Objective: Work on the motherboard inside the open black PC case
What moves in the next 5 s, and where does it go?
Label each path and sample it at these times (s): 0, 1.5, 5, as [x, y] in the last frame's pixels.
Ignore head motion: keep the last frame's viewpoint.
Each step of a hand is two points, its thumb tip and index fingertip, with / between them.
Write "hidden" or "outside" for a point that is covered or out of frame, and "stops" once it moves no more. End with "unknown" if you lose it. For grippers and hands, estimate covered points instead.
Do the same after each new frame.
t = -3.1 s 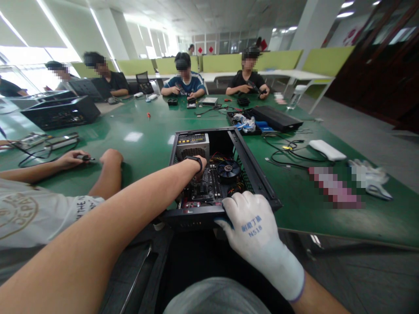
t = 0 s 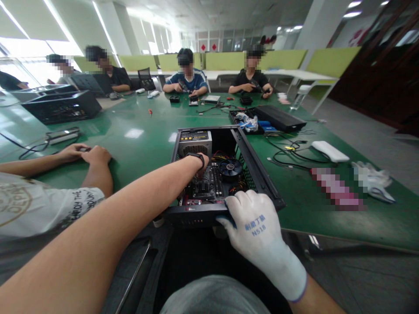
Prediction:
left hand: [203, 181]/[202, 169] [201, 183]/[203, 170] [215, 168]/[209, 167]

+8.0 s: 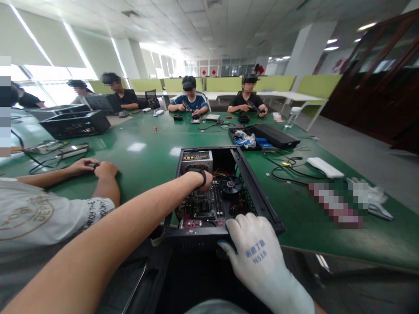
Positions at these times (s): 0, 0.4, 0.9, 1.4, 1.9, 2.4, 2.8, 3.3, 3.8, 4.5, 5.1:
left hand: [206, 192]/[205, 187] [200, 201]/[204, 191] [201, 201]/[203, 191] [202, 201]/[203, 189] [202, 201]/[204, 189] [201, 202]/[204, 188] [199, 201]/[203, 188] [199, 200]/[203, 187] [201, 200]/[202, 190] [203, 199]/[202, 192] [199, 197]/[203, 189]

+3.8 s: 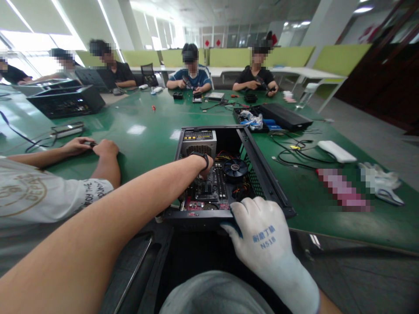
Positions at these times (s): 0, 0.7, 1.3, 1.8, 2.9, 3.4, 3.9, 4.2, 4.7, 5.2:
open black PC case: [223, 178] [223, 178] [223, 178] [223, 178] [223, 178] [217, 142] [211, 121] [217, 132] [224, 168] [225, 181]
left hand: [203, 182]/[204, 172] [205, 181]/[204, 174] [201, 179]/[205, 171] [202, 180]/[205, 169] [213, 173]/[210, 171] [209, 119]/[202, 133] [194, 128]/[189, 138] [191, 127]/[191, 128] [212, 161]/[212, 156] [203, 185]/[208, 175]
right hand: [229, 222]/[234, 213] [229, 222]/[235, 212] [229, 223]/[234, 211] [229, 223]/[234, 212] [228, 221]/[236, 214] [214, 156]/[223, 149] [213, 131]/[216, 123] [213, 144]/[220, 136] [228, 202]/[234, 194] [234, 224]/[238, 215]

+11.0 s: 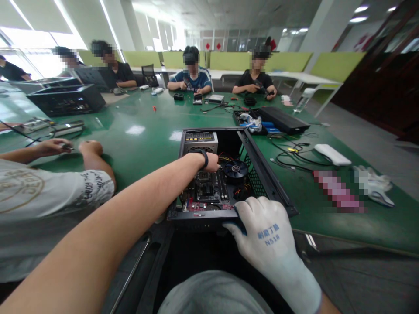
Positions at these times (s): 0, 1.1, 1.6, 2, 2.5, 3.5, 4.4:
open black PC case: [226, 179] [213, 125] [218, 138] [222, 166] [224, 176] stops
left hand: [217, 167]/[214, 166] [205, 125]/[204, 131] [204, 136]/[203, 126] [210, 161]/[210, 154] [202, 181]/[206, 171] stops
right hand: [232, 220]/[240, 215] [215, 132]/[218, 125] [216, 151]/[223, 144] [225, 195]/[232, 188] [229, 217]/[234, 207] stops

